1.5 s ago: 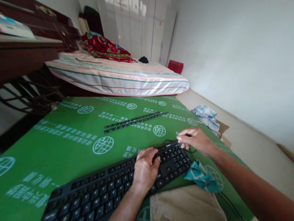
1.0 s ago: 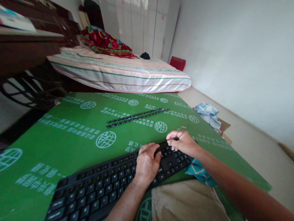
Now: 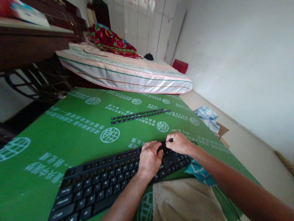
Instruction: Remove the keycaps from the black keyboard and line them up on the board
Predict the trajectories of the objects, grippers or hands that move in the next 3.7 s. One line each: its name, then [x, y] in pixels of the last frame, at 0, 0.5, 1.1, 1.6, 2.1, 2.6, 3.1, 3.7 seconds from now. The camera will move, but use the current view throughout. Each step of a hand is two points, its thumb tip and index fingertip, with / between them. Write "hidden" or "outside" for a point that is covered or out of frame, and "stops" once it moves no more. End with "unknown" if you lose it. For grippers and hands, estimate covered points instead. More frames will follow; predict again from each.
wire keycap puller with black handle: [171, 140] [172, 141] [174, 141] [178, 138] [184, 137] [174, 145] [175, 147] [172, 155]
left hand: [160, 150]/[162, 144] [160, 150]/[163, 145] [164, 153]/[168, 147] [167, 154]/[171, 146] [167, 154]/[169, 147] [166, 154]/[170, 148] [165, 152]/[167, 146] [164, 148]/[164, 145]
right hand: [169, 144]/[168, 147] [169, 143]/[170, 144] [170, 143]/[172, 144] [173, 140]/[176, 141] [177, 135]/[180, 140] [173, 147]/[169, 147] [172, 147]/[167, 147] [167, 152]/[163, 145]

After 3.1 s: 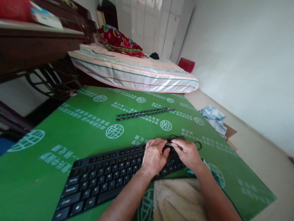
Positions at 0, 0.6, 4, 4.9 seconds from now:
wire keycap puller with black handle: [177, 146] [174, 153] [191, 104] [195, 152]
black keycap: hidden [166, 145] [176, 109] [176, 109]
right hand: [174, 145]/[170, 145] [168, 150]/[165, 143] [189, 101]/[184, 109] [188, 147]/[183, 154]

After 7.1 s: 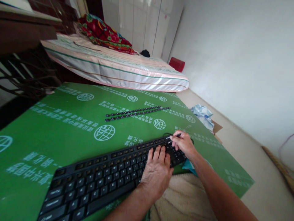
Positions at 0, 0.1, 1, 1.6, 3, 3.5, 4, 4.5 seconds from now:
wire keycap puller with black handle: [177, 136] [178, 135] [178, 137] [180, 136] [176, 143] [181, 142] [183, 144] [185, 143]
black keycap: hidden hidden hidden hidden [168, 138] [170, 136] [173, 135] [174, 133]
left hand: [173, 167]/[169, 155] [173, 168]/[169, 155] [169, 144]/[170, 142] [170, 143]/[171, 142] [166, 136]/[169, 139] [165, 137]/[169, 139] [165, 141]/[170, 142] [165, 142]/[169, 144]
right hand: [170, 136]/[173, 140] [170, 135]/[173, 141] [174, 139]/[175, 140] [173, 137]/[177, 139] [170, 142]/[167, 139] [172, 140]/[171, 137] [173, 139]/[174, 135] [175, 138]/[175, 134]

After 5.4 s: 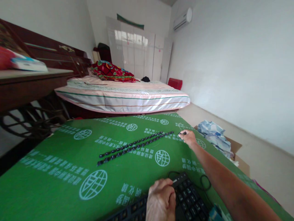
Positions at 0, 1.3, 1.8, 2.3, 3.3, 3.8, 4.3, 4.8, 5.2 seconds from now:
wire keycap puller with black handle: [183, 133] [178, 130] [178, 130] [183, 127] [191, 178] [188, 178] [189, 179] [193, 180] [197, 179]
black keycap: [180, 136] [175, 132] stops
right hand: [179, 135]/[179, 134] [175, 134]/[176, 132] [175, 134]/[176, 132] [178, 127]/[180, 131] [180, 176]/[186, 186] [177, 177]/[188, 191] [179, 176]/[190, 190] [182, 175]/[193, 191] [184, 174]/[195, 189]

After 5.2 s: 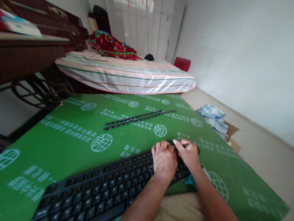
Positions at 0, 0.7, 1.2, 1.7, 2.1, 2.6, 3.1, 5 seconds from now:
wire keycap puller with black handle: [185, 145] [189, 147] [187, 150] [177, 149] [176, 144] [173, 142] [180, 111] [180, 108]
black keycap: hidden [174, 149] [171, 147] [169, 147] [170, 147] [167, 146] [179, 115] [179, 112]
left hand: [174, 151]/[175, 151] [171, 152]/[176, 154] [171, 150]/[172, 145] [167, 150]/[171, 145] [168, 149]/[172, 149] [166, 149]/[170, 147] [166, 152]/[168, 146] [167, 154]/[170, 148]
right hand: [175, 141]/[182, 153] [179, 141]/[181, 153] [180, 143]/[176, 144] [172, 150]/[168, 147] [172, 146]/[171, 149] [169, 146]/[169, 149] [179, 116]/[178, 117] [179, 113]/[178, 112]

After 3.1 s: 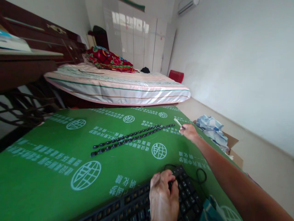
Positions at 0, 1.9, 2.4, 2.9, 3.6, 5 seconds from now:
wire keycap puller with black handle: [181, 126] [180, 121] [178, 121] [177, 120] [197, 154] [189, 168]
black keycap: [181, 130] [179, 126] stops
right hand: [180, 132]/[180, 132] [180, 128]/[179, 126] [177, 127]/[175, 124] [177, 126]/[176, 123] [190, 155]/[191, 160] [181, 171]/[185, 175]

